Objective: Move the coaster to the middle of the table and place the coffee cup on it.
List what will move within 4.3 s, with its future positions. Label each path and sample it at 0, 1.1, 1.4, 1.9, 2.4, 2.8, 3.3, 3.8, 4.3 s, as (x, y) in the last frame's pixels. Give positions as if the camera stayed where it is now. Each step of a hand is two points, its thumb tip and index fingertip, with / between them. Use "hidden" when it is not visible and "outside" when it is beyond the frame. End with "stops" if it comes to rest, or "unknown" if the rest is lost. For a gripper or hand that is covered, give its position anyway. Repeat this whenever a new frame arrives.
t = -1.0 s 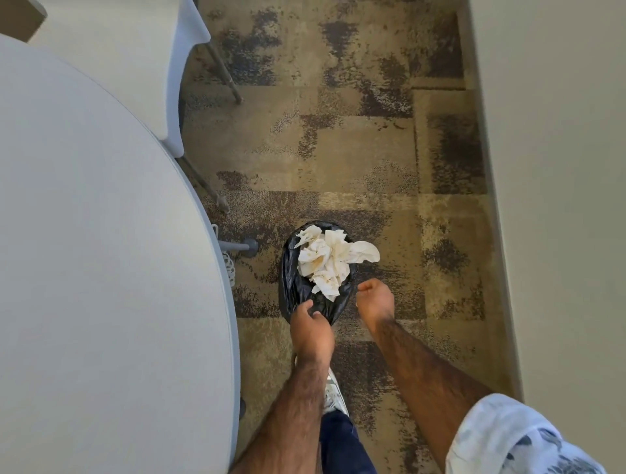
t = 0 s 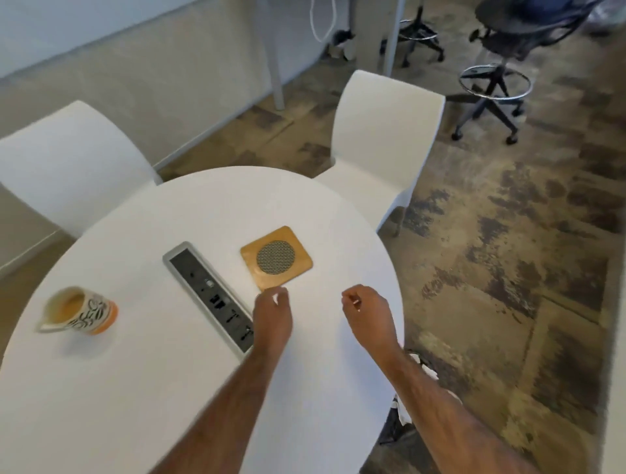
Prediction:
square wooden coaster with mesh center: (277, 258) (260, 266) (211, 294) (144, 353) (145, 357) (151, 358) stops
patterned coffee mug: (82, 311) (82, 311) (82, 311) (82, 311) (82, 311) (82, 311) (81, 307) (93, 317) (114, 346)
left hand: (277, 292)/(280, 291) (233, 286)/(233, 273) (177, 324)/(175, 311) (107, 390)/(106, 378) (89, 379)/(90, 371) (28, 335)/(35, 328) (41, 322)/(53, 315) (60, 334)/(65, 326) (78, 361)/(83, 352)
right hand: (344, 297)/(340, 295) (285, 278)/(293, 264) (235, 305)/(243, 287) (167, 358)/(179, 333) (154, 350)/(170, 331) (78, 336)/(105, 290) (65, 331)/(81, 293) (70, 349)/(86, 306) (94, 376)/(109, 331)

